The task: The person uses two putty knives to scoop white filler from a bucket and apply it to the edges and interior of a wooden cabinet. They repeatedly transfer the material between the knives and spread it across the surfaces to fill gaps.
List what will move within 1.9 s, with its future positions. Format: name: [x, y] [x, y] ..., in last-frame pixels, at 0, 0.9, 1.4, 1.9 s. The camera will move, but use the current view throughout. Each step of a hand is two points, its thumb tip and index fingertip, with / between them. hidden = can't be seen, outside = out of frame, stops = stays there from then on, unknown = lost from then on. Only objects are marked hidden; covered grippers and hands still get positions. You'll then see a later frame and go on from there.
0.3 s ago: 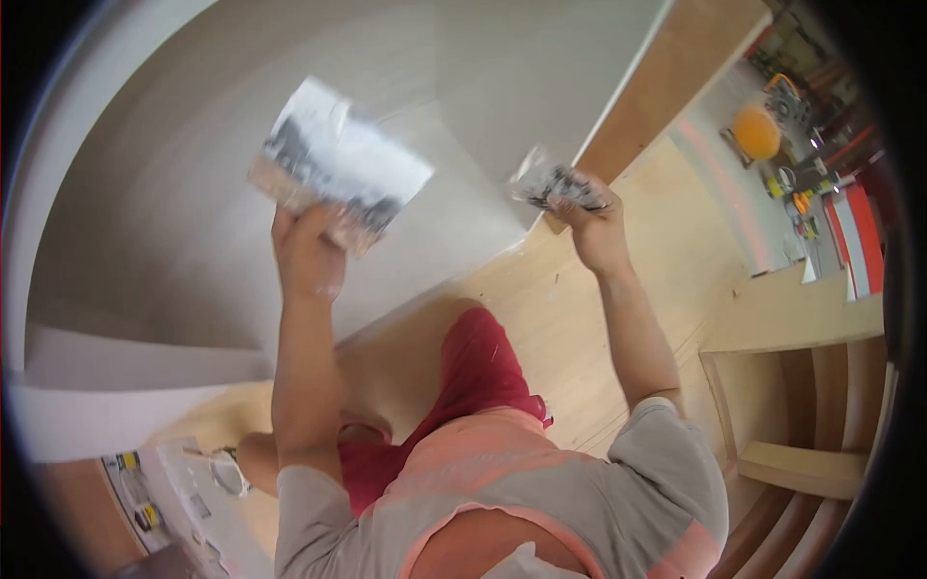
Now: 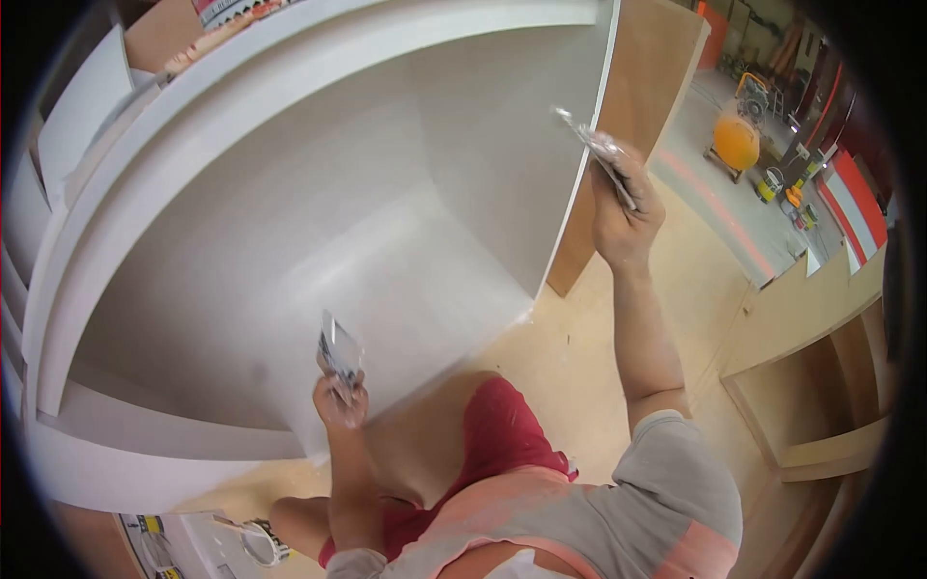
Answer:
wide putty knife: [340, 355] [339, 373] [347, 367] [399, 323]
narrow putty knife: [597, 152] [541, 6] [559, 1] [552, 141]
left hand: [332, 381]/[337, 360] [334, 400]/[335, 381] [339, 396]/[341, 376] [391, 346]/[386, 353]
right hand: [595, 172]/[604, 140] [570, 35]/[549, 6] [589, 33]/outside [561, 184]/[544, 142]

